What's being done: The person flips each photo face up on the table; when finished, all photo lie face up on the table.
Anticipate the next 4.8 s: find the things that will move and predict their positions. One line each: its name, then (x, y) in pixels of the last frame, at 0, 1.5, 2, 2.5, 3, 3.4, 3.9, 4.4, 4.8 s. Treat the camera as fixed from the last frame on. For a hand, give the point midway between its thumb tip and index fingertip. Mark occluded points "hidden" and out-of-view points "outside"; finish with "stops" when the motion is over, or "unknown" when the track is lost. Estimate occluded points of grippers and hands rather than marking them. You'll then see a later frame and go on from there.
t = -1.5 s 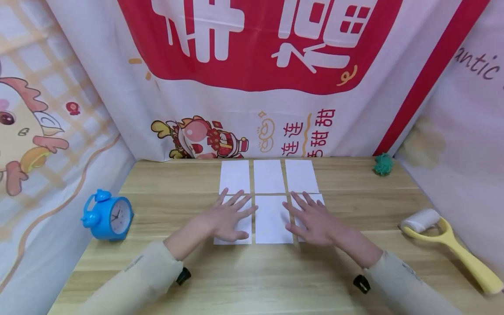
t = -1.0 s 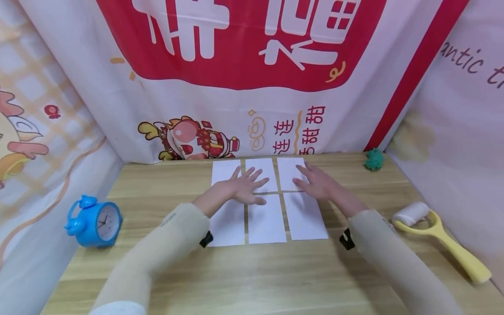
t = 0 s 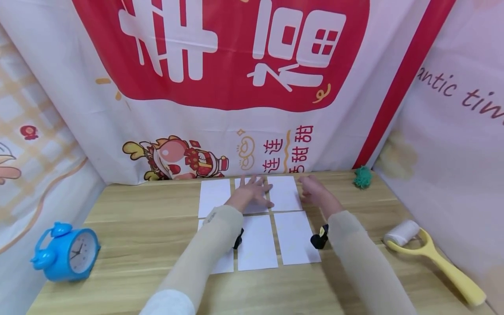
family portrait photo: (284, 193) (285, 190) (296, 183) (285, 183) (272, 178) (272, 176) (280, 185) (285, 190) (288, 191)
left hand: (269, 194) (271, 192) (265, 164) (261, 169) (261, 173) (264, 176) (260, 178) (264, 186) (272, 189)
right hand: (296, 180) (295, 195) (303, 183) (284, 185) (276, 189) (276, 184) (294, 182) (294, 187) (295, 189)

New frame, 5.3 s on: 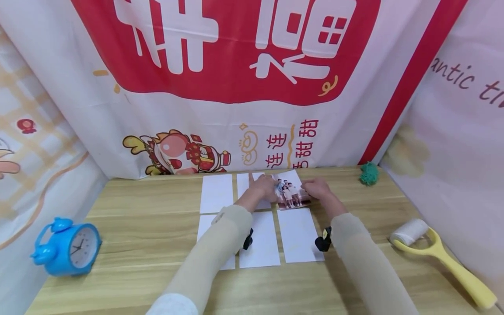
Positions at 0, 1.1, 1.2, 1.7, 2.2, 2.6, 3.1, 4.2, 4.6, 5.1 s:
dark food photo: (254, 191) (254, 191) (254, 191) (254, 191) (254, 191) (253, 191) (253, 190) (260, 180) (255, 183) (250, 186)
left hand: (277, 190) (247, 186) (244, 188) stops
right hand: (299, 185) (267, 175) (261, 176) (260, 180) (263, 180) (265, 181) (263, 196) (267, 180) (256, 181) (247, 185)

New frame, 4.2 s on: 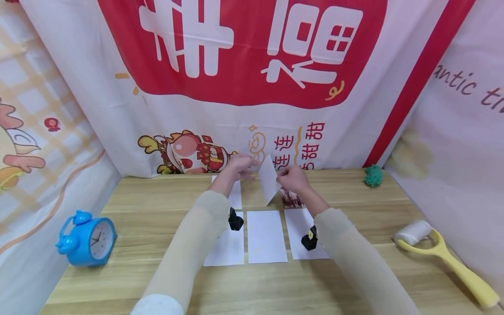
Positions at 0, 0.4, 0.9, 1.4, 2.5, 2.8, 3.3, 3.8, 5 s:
dark food photo: (269, 179) (263, 183) (259, 185) (261, 178) (261, 187) stops
left hand: (253, 160) (253, 162) (249, 165) (242, 163) (244, 173) (252, 184) (252, 186) (250, 183) (215, 192)
right hand: (275, 180) (265, 180) (256, 184) (274, 168) (271, 182) (272, 185) (273, 184) (272, 179) (236, 178)

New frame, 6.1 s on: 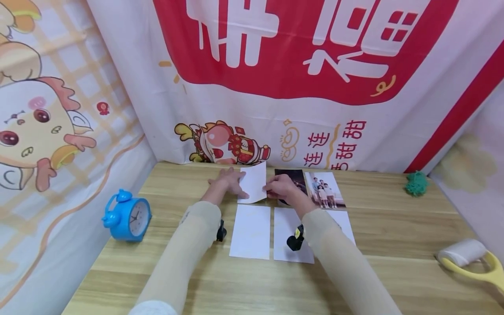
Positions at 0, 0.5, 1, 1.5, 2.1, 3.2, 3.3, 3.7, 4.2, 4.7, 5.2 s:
blue sunset landscape photo: (253, 184) (260, 178) (256, 178) (248, 170) (250, 172) (252, 187) stops
left hand: (243, 183) (246, 168) (241, 153) (242, 155) (238, 163) (243, 175) (243, 177) (242, 181) (245, 168) (322, 207) (326, 235)
right hand: (261, 187) (270, 175) (260, 171) (248, 174) (249, 173) (248, 193) (248, 193) (248, 192) (263, 178) (336, 192) (344, 211)

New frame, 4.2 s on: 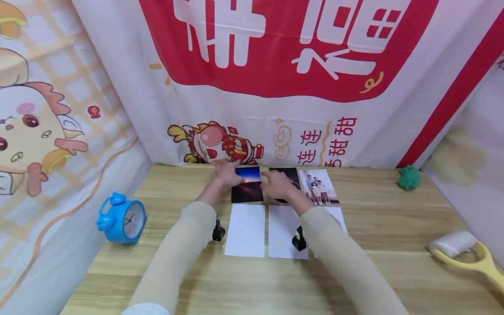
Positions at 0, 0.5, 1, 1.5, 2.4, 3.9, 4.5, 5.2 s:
pink silhouette group photo: (333, 224) (333, 224) (333, 224) (333, 224) (341, 234) (325, 227) (319, 231) (331, 236)
left hand: (239, 168) (315, 203) (320, 232) (318, 234) (324, 234) (310, 192) (315, 200) (316, 218)
right hand: (257, 177) (329, 189) (337, 207) (341, 209) (347, 228) (322, 213) (332, 216) (325, 235)

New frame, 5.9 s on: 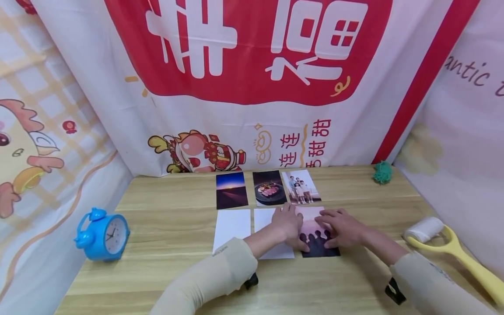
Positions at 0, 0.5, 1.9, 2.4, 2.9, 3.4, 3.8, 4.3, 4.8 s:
left hand: (300, 233) (303, 233) (264, 235) unknown
right hand: (314, 232) (317, 232) (293, 203) (290, 209) (283, 222) (285, 221) (283, 213) (278, 210) (271, 219)

